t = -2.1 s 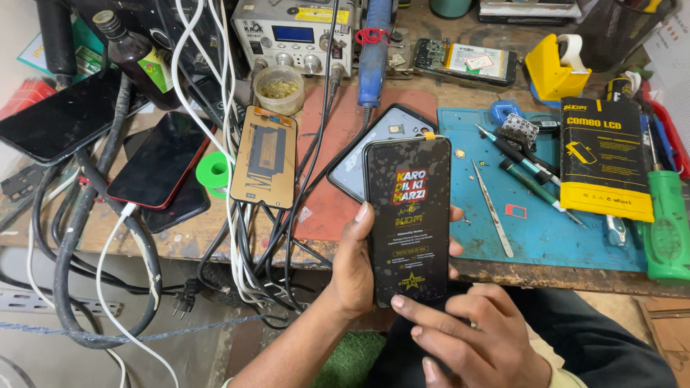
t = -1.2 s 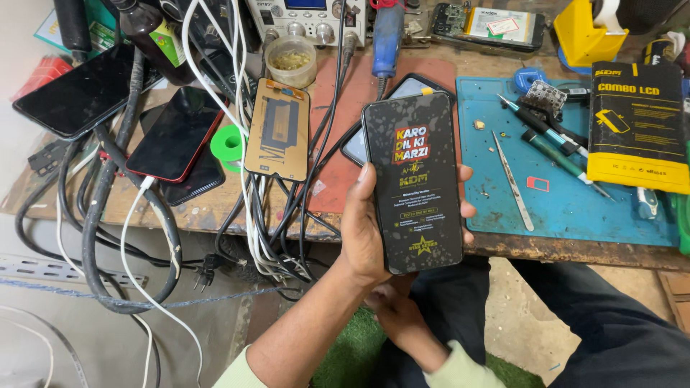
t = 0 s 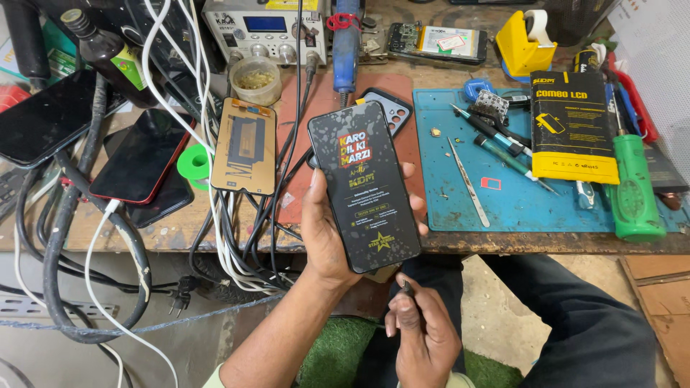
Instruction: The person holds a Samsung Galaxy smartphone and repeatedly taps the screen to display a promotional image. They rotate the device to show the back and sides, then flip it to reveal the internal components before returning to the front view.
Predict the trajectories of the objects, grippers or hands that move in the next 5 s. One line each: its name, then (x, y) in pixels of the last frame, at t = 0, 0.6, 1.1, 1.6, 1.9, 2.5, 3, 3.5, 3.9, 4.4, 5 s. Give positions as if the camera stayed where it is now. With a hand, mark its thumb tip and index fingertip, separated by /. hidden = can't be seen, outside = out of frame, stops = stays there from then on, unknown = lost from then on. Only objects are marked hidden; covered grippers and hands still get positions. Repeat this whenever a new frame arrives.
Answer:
Samsung smartphone with printed screen film: (364, 188) (366, 188) (370, 189) (370, 190) (369, 192) (369, 194) (371, 199) (371, 202) (371, 202) (367, 195) (368, 197)
black charging cable: (406, 291) (369, 332) (370, 325) (371, 327) (370, 326) (370, 327) (371, 324) (371, 324) (371, 325) (372, 333) (374, 333)
left hand: (312, 171)/(386, 153) (315, 171)/(388, 154) (319, 176)/(398, 160) (320, 179)/(401, 165) (320, 182)/(401, 169) (319, 186)/(402, 171) (321, 195)/(401, 173) (320, 202)/(404, 176) (320, 202)/(403, 177) (315, 187)/(394, 170) (315, 190)/(397, 169)
right hand: (404, 300)/(399, 281) (396, 285)/(377, 295) (397, 278)/(377, 289) (399, 279)/(378, 287) (399, 279)/(377, 287) (399, 281)/(378, 289) (398, 282)/(377, 287) (398, 283)/(380, 294) (398, 283)/(380, 288) (398, 285)/(385, 285) (391, 291)/(400, 279)

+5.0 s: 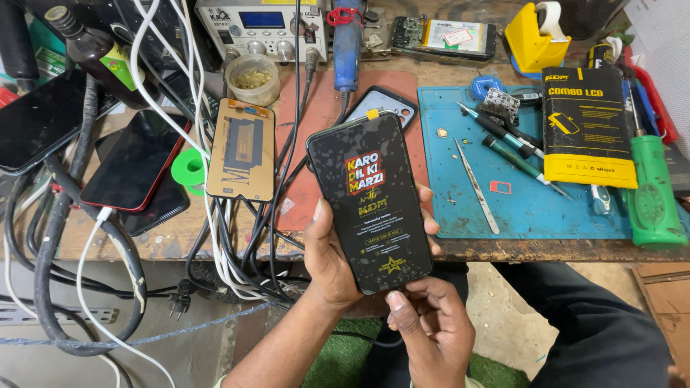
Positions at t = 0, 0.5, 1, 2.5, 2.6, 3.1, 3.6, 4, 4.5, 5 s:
Samsung smartphone with printed screen film: (371, 204) (369, 202) (367, 201) (389, 214) (378, 234) (440, 190) (444, 188) (425, 204) (415, 218) (429, 231)
left hand: (315, 197)/(401, 174) (312, 197)/(396, 172) (309, 199)/(397, 173) (330, 195)/(413, 178) (339, 196)/(412, 180) (389, 200)/(363, 142) (453, 250)/(391, 155) (352, 210)/(389, 171) (345, 228)/(455, 195) (362, 230)/(463, 201)
right hand: (395, 299)/(405, 286) (393, 295)/(413, 280) (394, 294)/(412, 277) (411, 311)/(425, 277) (416, 315)/(427, 288) (462, 289)/(476, 261) (475, 283)/(476, 251) (451, 296)/(451, 263) (426, 371)/(452, 302) (432, 384)/(429, 285)

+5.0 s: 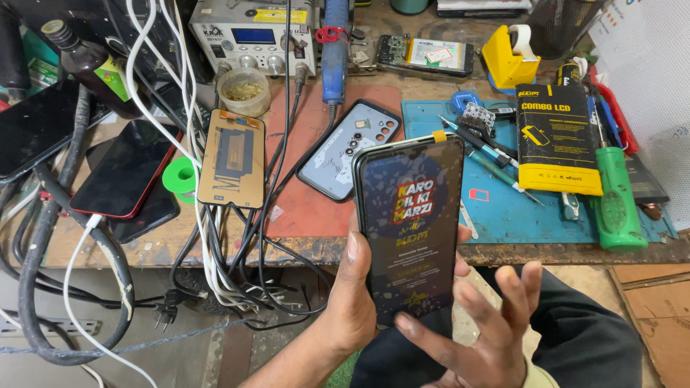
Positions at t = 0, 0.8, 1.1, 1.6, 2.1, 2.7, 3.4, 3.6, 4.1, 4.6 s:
Samsung smartphone with printed screen film: (410, 235) (422, 243) (401, 228) (388, 220) (385, 204) (389, 206) (392, 215) stops
left hand: (347, 234)/(442, 208) (363, 244)/(418, 201) (333, 225)/(434, 221) (331, 203)/(421, 200) (335, 187)/(409, 180) (336, 191)/(411, 185) (335, 202)/(414, 190) (336, 206)/(418, 195) (335, 206)/(420, 198) (334, 205)/(420, 201)
right hand: (413, 380)/(411, 286) (417, 366)/(416, 239) (417, 376)/(399, 287) (427, 322)/(442, 221) (425, 316)/(435, 220) (398, 343)/(395, 259) (427, 283)/(448, 203) (436, 297)/(460, 208) (436, 305)/(456, 223) (409, 282)/(464, 228)

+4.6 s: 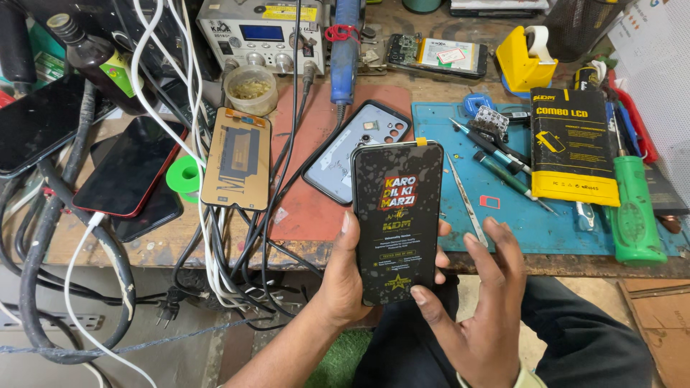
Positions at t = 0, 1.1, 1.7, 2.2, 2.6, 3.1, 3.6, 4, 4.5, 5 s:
Samsung smartphone with printed screen film: (397, 223) (395, 222) (385, 214) (386, 214) (384, 214) (384, 214) (384, 219) (379, 225) (375, 227) (385, 228)
left hand: (339, 210)/(428, 208) (337, 207)/(426, 208) (330, 199)/(415, 195) (332, 198)/(417, 195) (331, 199)/(413, 191) (329, 201)/(415, 193) (325, 201)/(416, 196) (322, 206)/(400, 206) (319, 210)/(386, 208) (332, 217)/(397, 214)
right hand: (414, 292)/(473, 238) (410, 351)/(414, 247) (407, 379)/(406, 281) (402, 346)/(416, 260) (432, 330)/(458, 269) (433, 325)/(445, 298) (444, 283)/(461, 256) (419, 242)/(437, 211) (416, 247)/(429, 222) (431, 247)/(442, 220)

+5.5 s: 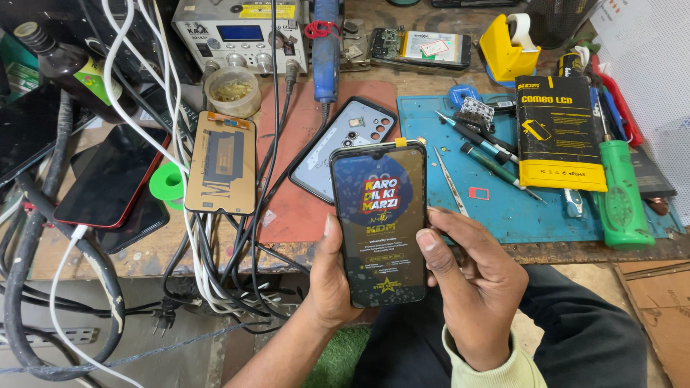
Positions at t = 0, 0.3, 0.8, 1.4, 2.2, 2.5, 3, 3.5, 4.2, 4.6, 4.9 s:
Samsung smartphone with printed screen film: (381, 224) (381, 224) (385, 224) (396, 230) (390, 227) (394, 228) (387, 223) (383, 225) (380, 220) (390, 212) (395, 229)
left hand: (325, 216)/(393, 210) (324, 212)/(419, 213) (328, 212)/(421, 214) (340, 219)/(406, 211) (333, 215)/(417, 213) (337, 219)/(409, 213) (330, 213)/(421, 209) (328, 212)/(412, 205) (324, 207)/(416, 201) (335, 203)/(392, 186) (357, 206)/(378, 172)
right hand: (424, 244)/(434, 214) (393, 289)/(436, 210) (408, 277)/(440, 213) (393, 249)/(432, 164) (393, 308)/(402, 234) (393, 261)/(418, 148) (375, 386)/(367, 323) (421, 291)/(438, 191) (414, 313)/(447, 266) (424, 295)/(431, 248) (431, 294)/(444, 263)

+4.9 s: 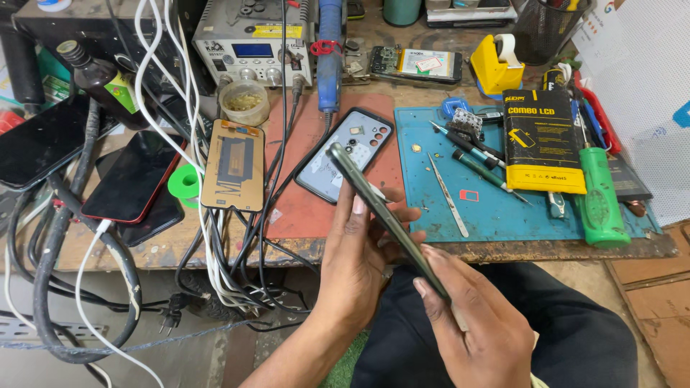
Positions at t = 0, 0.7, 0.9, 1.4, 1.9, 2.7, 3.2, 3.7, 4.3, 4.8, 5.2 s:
Samsung smartphone with printed screen film: (390, 224) (359, 239) (360, 240) (360, 237) (348, 228) (345, 220) (350, 222) (400, 234) (400, 241) (384, 250) (399, 248)
green phone mid-frame: (390, 224) (359, 237) (360, 238) (368, 229) (364, 222) (352, 220) (357, 221) (413, 219) (407, 229) (402, 242) (411, 238)
left hand: (356, 202)/(375, 174) (277, 226)/(376, 190) (277, 230)/(367, 189) (297, 221)/(380, 196) (312, 231)/(384, 207) (300, 227)/(359, 196) (312, 221)/(365, 203) (375, 201)/(368, 189) (351, 206)/(372, 196) (333, 222)/(371, 195) (354, 215)/(362, 189)
right hand: (422, 285)/(434, 255) (385, 342)/(467, 245) (383, 340)/(471, 245) (403, 314)/(453, 245) (360, 269)/(375, 236) (358, 254)/(355, 234) (359, 256)/(364, 231) (421, 202)/(411, 205) (407, 221)/(394, 222) (400, 242)/(390, 237) (407, 231)/(397, 228)

